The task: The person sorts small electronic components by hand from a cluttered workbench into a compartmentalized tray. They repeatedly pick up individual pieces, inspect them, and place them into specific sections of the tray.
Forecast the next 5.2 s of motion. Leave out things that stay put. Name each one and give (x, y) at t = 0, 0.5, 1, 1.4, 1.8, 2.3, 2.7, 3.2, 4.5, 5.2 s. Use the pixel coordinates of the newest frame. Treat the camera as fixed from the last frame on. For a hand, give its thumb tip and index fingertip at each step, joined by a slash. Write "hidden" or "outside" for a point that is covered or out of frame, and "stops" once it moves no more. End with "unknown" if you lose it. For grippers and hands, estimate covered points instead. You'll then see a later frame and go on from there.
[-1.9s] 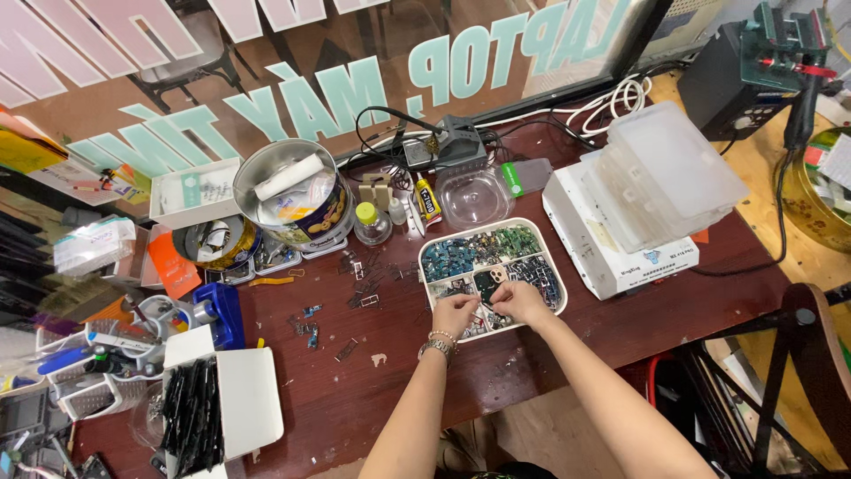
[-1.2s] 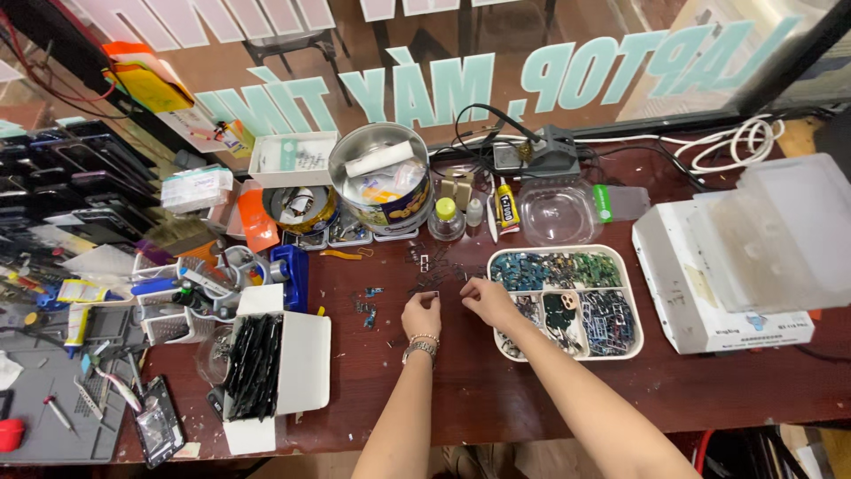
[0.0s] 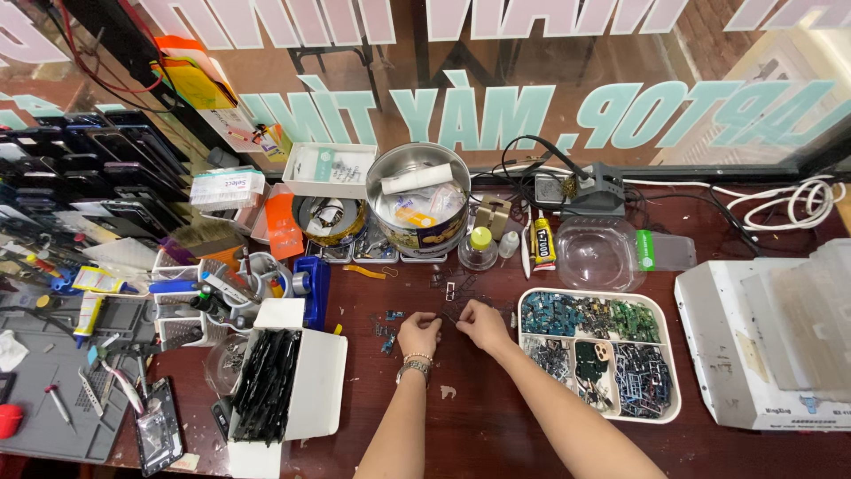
silver-edged SIM tray: (453, 321) (475, 304) (499, 308) (532, 311) (559, 323) (590, 336) (647, 370) hidden hidden hidden
left hand: (439, 322)/(435, 319) (472, 313)/(468, 309) (492, 312)/(489, 309) (526, 316)/(524, 312) (549, 325)/(547, 321) (582, 337)/(577, 332) (599, 354)/(603, 347) (575, 340)/(570, 334) (431, 334)/(429, 331) (374, 339)/(368, 341)
right hand: (459, 326)/(466, 320) (480, 312)/(479, 309) (510, 317)/(505, 309) (541, 320)/(536, 314) (569, 332)/(565, 323) (601, 345)/(594, 338) (652, 371)/(667, 355) (610, 355)/(609, 351) (461, 342)/(465, 333) (386, 343)/(389, 329)

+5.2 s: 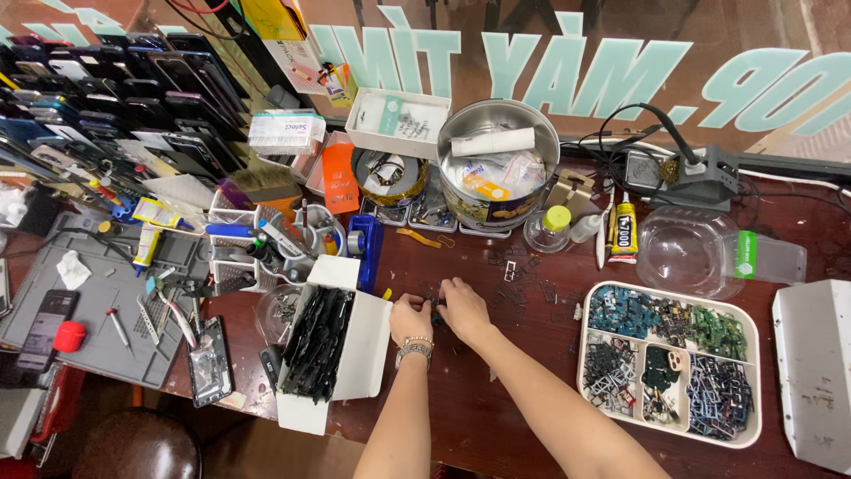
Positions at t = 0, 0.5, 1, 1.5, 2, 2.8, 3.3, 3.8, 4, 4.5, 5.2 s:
long blue circuit board: (457, 311) (457, 311) (457, 311) (457, 311) (457, 311) (457, 311) (457, 311) (457, 311) (457, 311) (460, 311) (503, 310)
dark SIM tray: (469, 339) (469, 339) (469, 339) (469, 339) (469, 339) (469, 339) (469, 339) (471, 335) (471, 333) (473, 329) (502, 303)
left hand: (427, 302)/(421, 303) (429, 299)/(423, 297) (486, 299)/(486, 291) (552, 314)/(553, 314) (602, 344)/(604, 339) (639, 371)/(641, 367) (616, 355)/(623, 355) (498, 317)/(496, 316) (459, 317)/(456, 314) (458, 317)/(453, 305) (493, 313)/(493, 307)
right hand: (441, 309)/(446, 295) (458, 302)/(460, 294) (506, 297)/(502, 289) (597, 318)/(590, 309) (629, 349)/(628, 341) (668, 385)/(667, 379) (654, 359)/(654, 351) (544, 332)/(545, 326) (506, 327)/(506, 319) (481, 348)/(479, 333) (513, 312)/(508, 306)

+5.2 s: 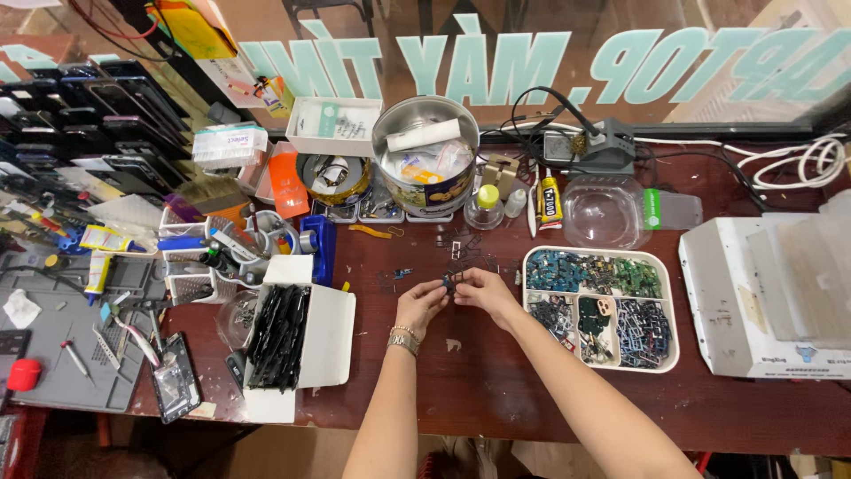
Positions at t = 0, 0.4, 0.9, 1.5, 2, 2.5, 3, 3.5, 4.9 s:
long blue circuit board: (449, 285) (499, 282) (548, 263) hidden hidden hidden hidden hidden hidden
small blue circuit board: (402, 273) (402, 273) (402, 273) (402, 273) (402, 273) (402, 273) (402, 273) (399, 270) (520, 279)
dark SIM tray: (451, 281) (496, 286) (527, 273) (569, 285) (604, 295) (616, 294) hidden hidden hidden
left hand: (441, 289)/(442, 284) (495, 292)/(494, 287) (529, 278)/(531, 273) (553, 278)/(554, 258) (604, 304)/(606, 292) (604, 310)/(612, 292) (488, 283)/(487, 277) (398, 274)/(391, 264) (519, 288)/(516, 281)
right hand: (459, 285)/(454, 281) (508, 289)/(507, 289) (552, 264)/(555, 265) (573, 267)/(571, 261) (623, 301)/(621, 299) (634, 299)/(635, 294) (514, 278)/(513, 274) (467, 285)/(482, 276) (529, 289)/(526, 288)

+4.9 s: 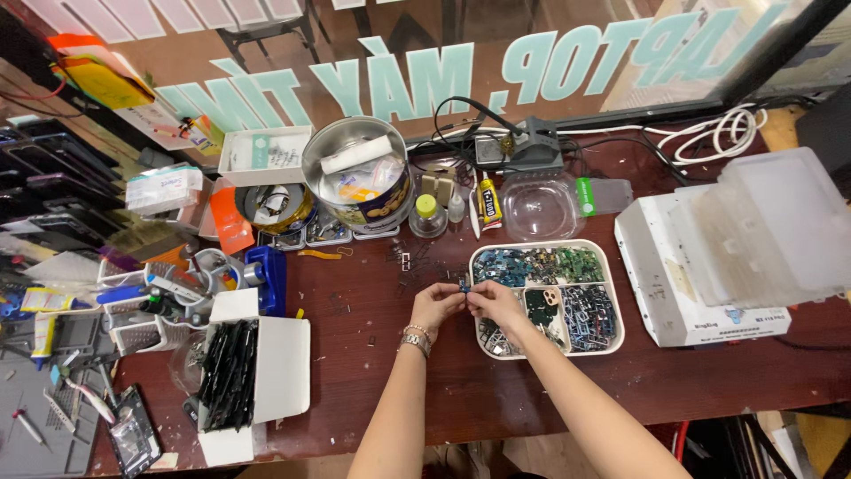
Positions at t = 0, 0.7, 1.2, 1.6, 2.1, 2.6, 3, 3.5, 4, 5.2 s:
small blue circuit board: (464, 286) (518, 264) hidden hidden hidden hidden hidden hidden hidden hidden
black SIM tray: (334, 298) (334, 298) (334, 298) (334, 298) (334, 298) (334, 298) (334, 298) (334, 298) (335, 306) (483, 306)
left hand: (461, 295)/(459, 289) (490, 288)/(493, 278) (535, 286)/(529, 280) (555, 297)/(552, 295) (549, 303)/(551, 302) (451, 293)/(451, 289) (343, 319)/(342, 320) (320, 311)/(316, 311) (332, 308)/(323, 312) (472, 314)/(471, 313)
right hand: (470, 295)/(468, 294) (520, 262)/(517, 263) (550, 259)/(530, 262) (565, 285)/(558, 282) (572, 291)/(575, 280) (469, 289)/(468, 281) (382, 314)/(382, 306) (337, 315)/(336, 303) (353, 304)/(354, 299) (494, 310)/(500, 296)

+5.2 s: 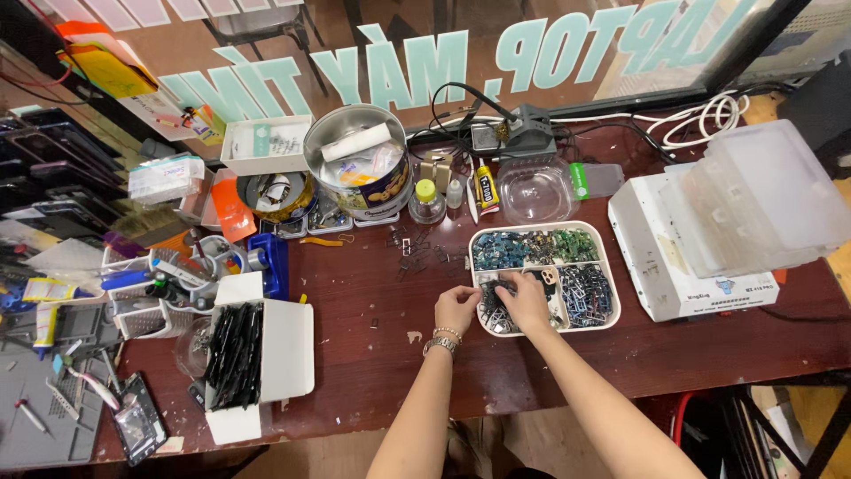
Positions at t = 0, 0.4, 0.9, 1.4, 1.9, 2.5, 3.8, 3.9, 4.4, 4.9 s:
left hand: (477, 293)/(476, 293) (387, 318)/(371, 314) (376, 319)/(371, 318) (382, 287)/(379, 289) (403, 266)/(402, 266) (455, 255)/(455, 252) (423, 271)/(422, 270) (422, 267)/(422, 265) (455, 269)/(451, 253) (443, 275)/(439, 264)
right hand: (499, 289)/(505, 276) (450, 286)/(452, 278) (407, 276)/(402, 268) (400, 273)/(396, 262) (407, 261)/(408, 256) (466, 252)/(462, 248) (474, 264)/(477, 257) (466, 258)/(465, 250) (473, 261)/(470, 236) (471, 269)/(469, 246)

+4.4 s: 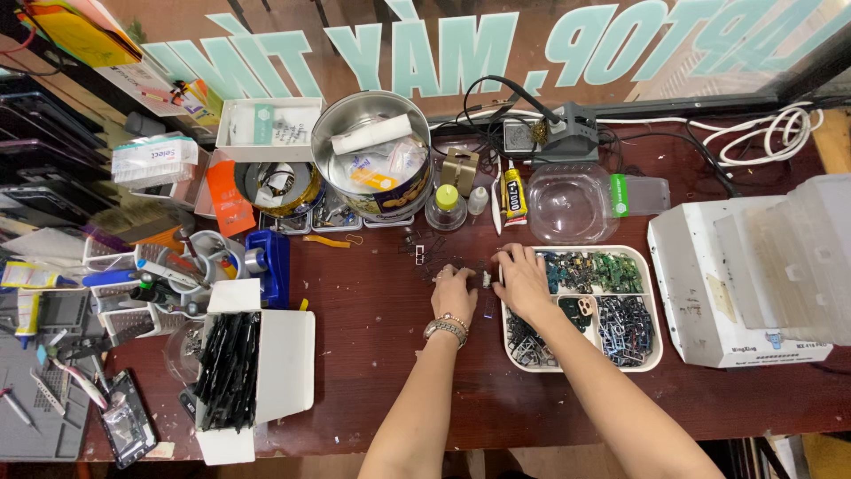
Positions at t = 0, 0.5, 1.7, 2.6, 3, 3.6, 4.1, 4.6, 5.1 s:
gray metal SIM tray: (485, 279) (489, 280) (505, 274) (633, 321) (626, 312) hidden hidden hidden hidden
left hand: (474, 291)/(471, 274) (460, 297)/(456, 284) (499, 279)/(497, 278) (605, 335)/(618, 320) (612, 329)/(619, 314) (467, 297)/(461, 292) (474, 258)/(468, 247) (489, 242)/(483, 229) (489, 248)/(488, 245)
right hand: (495, 286)/(494, 259) (492, 294)/(492, 270) (521, 273)/(514, 269) (652, 342)/(654, 329) (640, 328)/(647, 317) (500, 319)/(500, 294) (492, 303)/(489, 277) (511, 255)/(517, 249) (512, 253)/(517, 233)

